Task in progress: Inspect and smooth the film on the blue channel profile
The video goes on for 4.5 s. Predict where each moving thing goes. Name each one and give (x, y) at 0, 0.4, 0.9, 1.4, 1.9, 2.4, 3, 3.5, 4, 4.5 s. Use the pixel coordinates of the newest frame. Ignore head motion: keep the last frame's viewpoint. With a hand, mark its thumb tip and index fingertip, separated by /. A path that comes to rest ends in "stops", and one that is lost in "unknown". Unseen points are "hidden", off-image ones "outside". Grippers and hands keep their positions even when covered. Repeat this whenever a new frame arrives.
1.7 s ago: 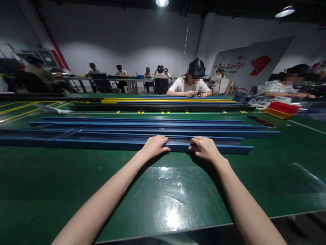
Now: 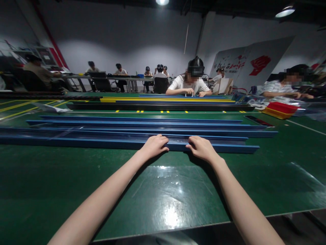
right hand: (187, 145)/(189, 145) (186, 146)/(186, 145) (185, 149)/(183, 143) (185, 148)/(182, 142) (185, 147)/(182, 142) (184, 147)/(182, 142) (180, 148)/(179, 143) (180, 148)/(178, 144) (180, 148)/(177, 142) (180, 148)/(180, 146)

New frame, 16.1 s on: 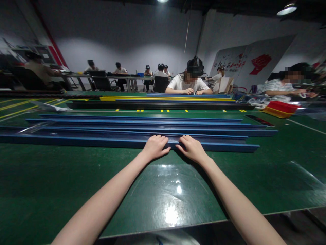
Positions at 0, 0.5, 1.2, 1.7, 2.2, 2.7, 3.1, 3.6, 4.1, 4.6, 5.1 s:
long blue channel profile with clear film: (118, 141) (118, 141) (118, 141) (120, 141) (129, 141) (128, 141) (132, 141) (139, 142) stops
right hand: (177, 145)/(179, 145) (177, 145)/(179, 145) (178, 144)/(180, 145) (181, 144)/(183, 145) (190, 144)/(192, 146) (178, 144)/(181, 145) (183, 143)/(185, 144) (189, 144)/(191, 144) (181, 147)/(181, 144) stops

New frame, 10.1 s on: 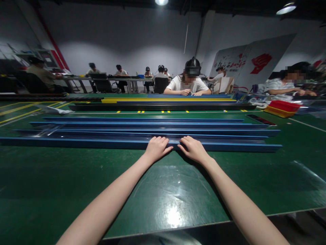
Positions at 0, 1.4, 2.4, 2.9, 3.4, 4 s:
long blue channel profile with clear film: (140, 143) (141, 143) (152, 143) (156, 143) (155, 143) (165, 143)
right hand: (179, 145)/(181, 146) (179, 146)/(180, 146) (190, 144)/(191, 146) (181, 145)/(184, 145) (182, 143)/(184, 145) (190, 144)/(192, 145)

